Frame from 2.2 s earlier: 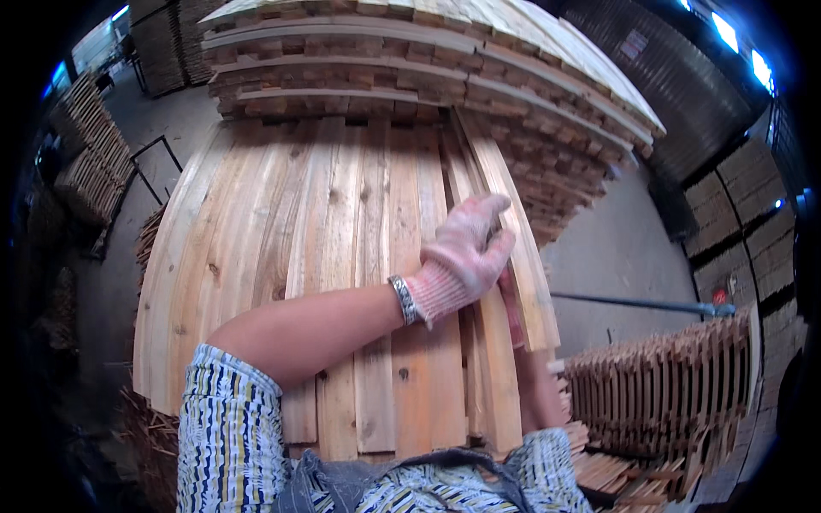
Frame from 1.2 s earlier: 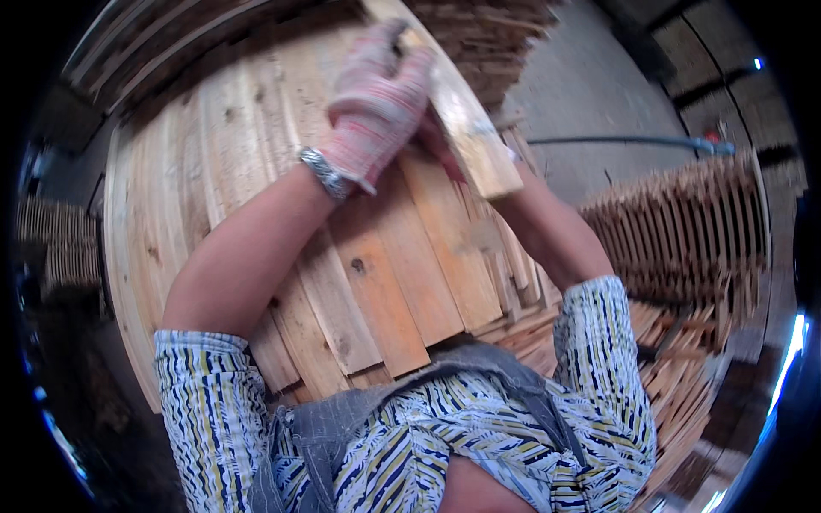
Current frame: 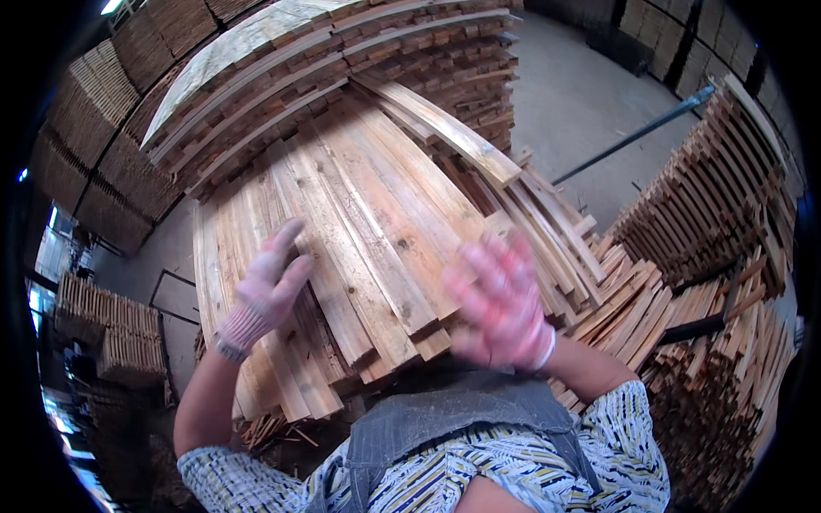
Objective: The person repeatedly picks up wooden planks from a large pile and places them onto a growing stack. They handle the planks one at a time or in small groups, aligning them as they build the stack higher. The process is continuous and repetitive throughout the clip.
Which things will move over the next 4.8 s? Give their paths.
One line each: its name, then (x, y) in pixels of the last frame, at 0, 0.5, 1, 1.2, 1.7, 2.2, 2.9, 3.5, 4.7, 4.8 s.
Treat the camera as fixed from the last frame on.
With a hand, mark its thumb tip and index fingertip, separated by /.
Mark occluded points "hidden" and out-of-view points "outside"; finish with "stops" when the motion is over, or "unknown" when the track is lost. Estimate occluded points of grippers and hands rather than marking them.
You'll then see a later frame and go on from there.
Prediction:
pale wooden plank: (443, 124) (443, 124) (443, 124) (443, 124) (377, 153) (439, 136) stops
pair of narrow wooden planks: hidden hidden hidden hidden hidden hidden hidden (550, 205) (564, 149) (532, 95)
pair of broad wooden planks: hidden hidden hidden hidden hidden hidden hidden (562, 202) (578, 130) (563, 91)
left hand: (303, 264)/(292, 224) (210, 340)/(230, 333) (217, 345)/(233, 337) (218, 344)/(234, 337) (215, 342)/(232, 339) (214, 344)/(230, 338) (244, 306)/(225, 278) (267, 252)/(254, 228) (338, 233)/(307, 201) (387, 186)/(351, 148)
right hand: (449, 347)/(441, 283) (381, 338)/(353, 277) (418, 147)/(435, 137) (415, 115)/(436, 116) (348, 169)/(365, 131) (417, 149)/(405, 117) (537, 104)/(541, 99) (560, 237)/(568, 225) (582, 160)/(564, 145) (561, 116)/(540, 90)

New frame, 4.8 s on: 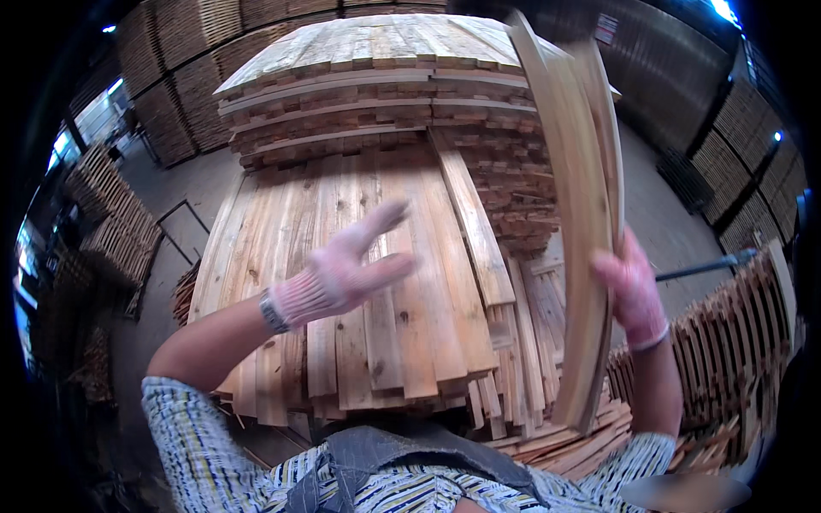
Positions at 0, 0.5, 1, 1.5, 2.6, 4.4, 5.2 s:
pair of narrow wooden planks: (577, 224) (298, 32) (272, 81) (270, 101) (342, 114) (343, 160) (326, 167)
pair of broad wooden planks: (607, 231) (371, 17) (368, 73) (384, 94) (638, 227) (639, 300) (624, 273)
left hand: (409, 260)/(393, 205) (336, 41)/(358, 28) (300, 85)/(321, 75) (291, 87)/(319, 64) (313, 162)/(325, 114) (320, 182)/(326, 153) (323, 165)/(336, 146)
right hand: (593, 258)/(587, 220) (347, 126)/(391, 43) (353, 169)/(374, 128) (366, 161)/(375, 116) (617, 256)/(608, 241) (606, 342)/(606, 323) (595, 338)/(600, 318)

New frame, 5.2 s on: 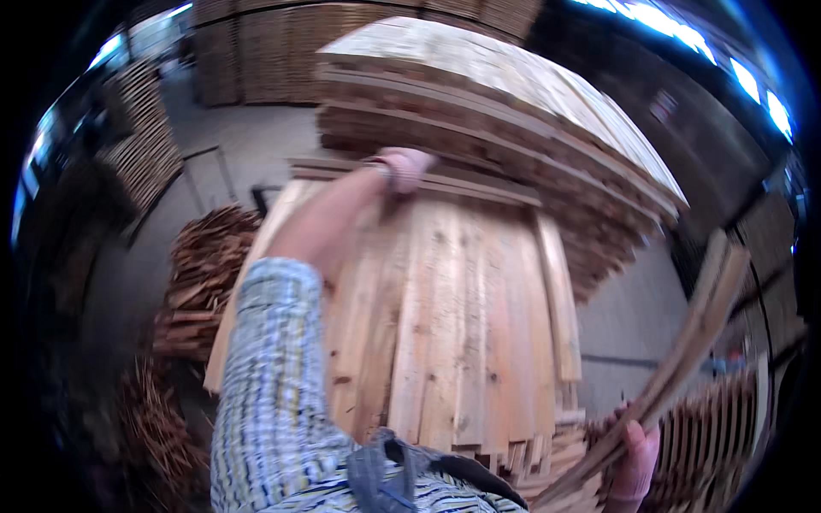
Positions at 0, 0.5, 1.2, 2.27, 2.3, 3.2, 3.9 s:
pair of narrow wooden planks: (417, 182) (436, 186) (410, 179) stops
pair of broad wooden planks: (667, 378) (647, 373) (428, 390) (389, 392) (386, 389) (399, 355) (393, 369)
left hand: (414, 179)/(431, 163) (402, 194)/(420, 170) (296, 183)/(304, 167) (241, 378)/(238, 322) (241, 371)/(238, 314) (223, 351)/(243, 301) (465, 391)/(459, 348)
right hand: (636, 425)/(635, 407) (608, 437)/(622, 407) (501, 441)/(484, 396) (605, 396)/(625, 352) (603, 397)/(621, 355) (538, 412)/(549, 375) (507, 398)/(539, 383)

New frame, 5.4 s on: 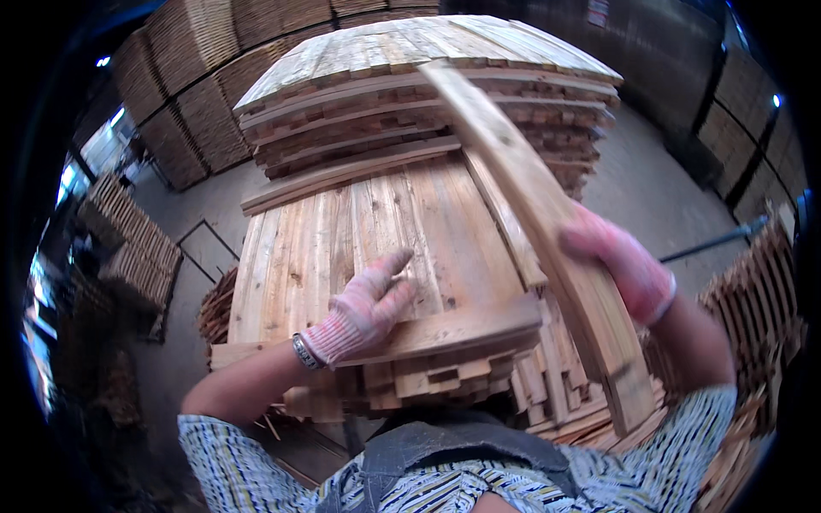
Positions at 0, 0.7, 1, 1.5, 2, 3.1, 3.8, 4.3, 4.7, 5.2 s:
small bunch of pale planks: (552, 224) (359, 263) (394, 287) (275, 270) (268, 279) (252, 285) (239, 264) (237, 268) (225, 281) (236, 254)
small bunch of tan planks: (571, 256) (461, 243) (463, 244) (479, 236) (297, 280) (301, 283) (284, 264) (278, 267) (376, 225) (376, 225)
left hand: (408, 289)/(404, 256) (375, 233)/(370, 231) (424, 261)/(380, 257) (299, 241)/(296, 234) (283, 235)/(291, 240) (263, 250)/(268, 258) (251, 236)/(254, 245) (247, 236)/(247, 243) (233, 247)/(245, 260) (231, 234)/(237, 234)
right hand: (563, 236)/(534, 219) (428, 232)/(458, 193) (429, 231)/(456, 196) (447, 216)/(467, 180) (325, 266)/(302, 236) (278, 262)/(298, 229) (259, 223)/(299, 203) (256, 224)/(296, 206) (262, 335)/(273, 271) (347, 355)/(331, 322)

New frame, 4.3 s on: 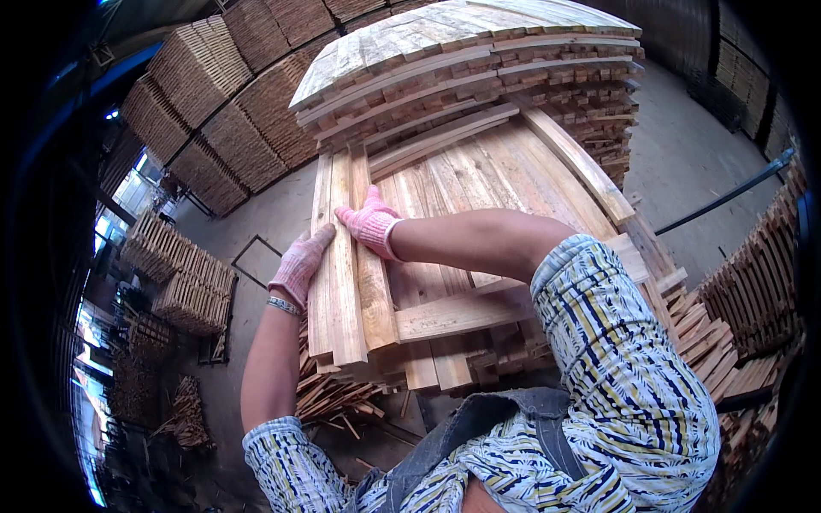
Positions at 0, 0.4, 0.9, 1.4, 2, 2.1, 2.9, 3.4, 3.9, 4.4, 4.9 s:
small bunch of pale planks: (323, 256) (314, 270) (331, 234) stops
small bunch of tan planks: (366, 250) (478, 181) stops
bundle of reddish wooden planks: hidden hidden hidden (610, 273) (610, 273) (610, 273) (601, 272) (614, 283) (611, 294) (658, 259) (669, 84)
left hand: (330, 222)/(327, 233) (318, 234)/(329, 248) (313, 222)/(316, 225) (320, 221)/(297, 208) (314, 224)/(292, 210) (314, 225)/(292, 213) (294, 237)/(281, 224) (303, 235)/(285, 221) (298, 236)/(281, 221) (311, 229)/(291, 218) (351, 192)/(324, 189)
right hand: (338, 209)/(374, 189) (374, 309)/(372, 247) (466, 314)/(447, 284) (656, 258)/(664, 253) (643, 254)/(654, 246) (648, 230)/(659, 225) (608, 272)/(629, 259) (620, 275)/(631, 266) (618, 286)/(631, 266) (667, 256)/(673, 242) outside

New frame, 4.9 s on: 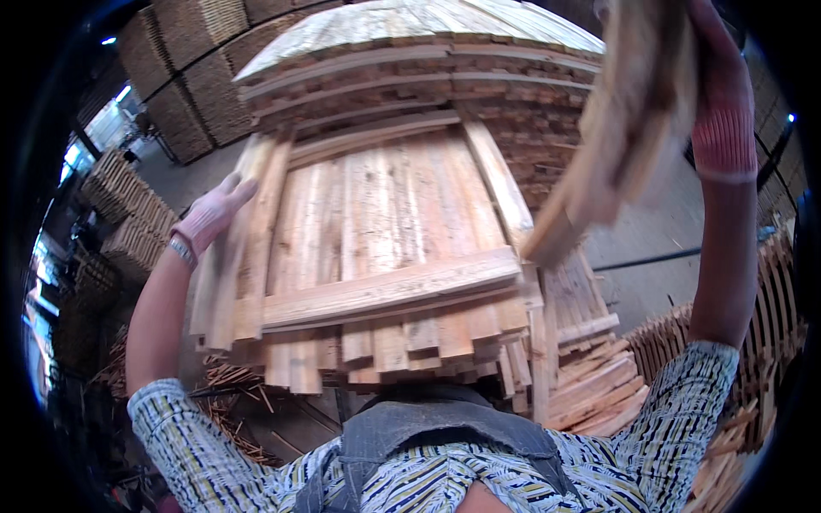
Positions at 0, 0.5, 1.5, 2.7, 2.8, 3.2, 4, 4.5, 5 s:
bundle of reddish wooden planks: (622, 122) (349, 11) (386, 236) (328, 240) (289, 251) (295, 246) stops
few brown wooden planks: hidden hidden hidden hidden hidden hidden (555, 333) (519, 323) (520, 309)
left hand: (252, 184)/(235, 175) (344, 34)/(333, 17) (366, 188)/(349, 181) (235, 230)/(237, 232) (234, 232)/(236, 232) (224, 217)/(228, 216) (229, 195)/(226, 193) (204, 206)/(203, 206) (200, 211)/(194, 202)
right hand: (683, 18)/(643, 4) (349, 137)/(400, 67) (393, 153)/(394, 190) (301, 174)/(314, 189) (285, 246)/(286, 212) (289, 204)/(295, 199) (588, 184)/(595, 182) (503, 297)/(523, 288) (508, 302)/(527, 294)

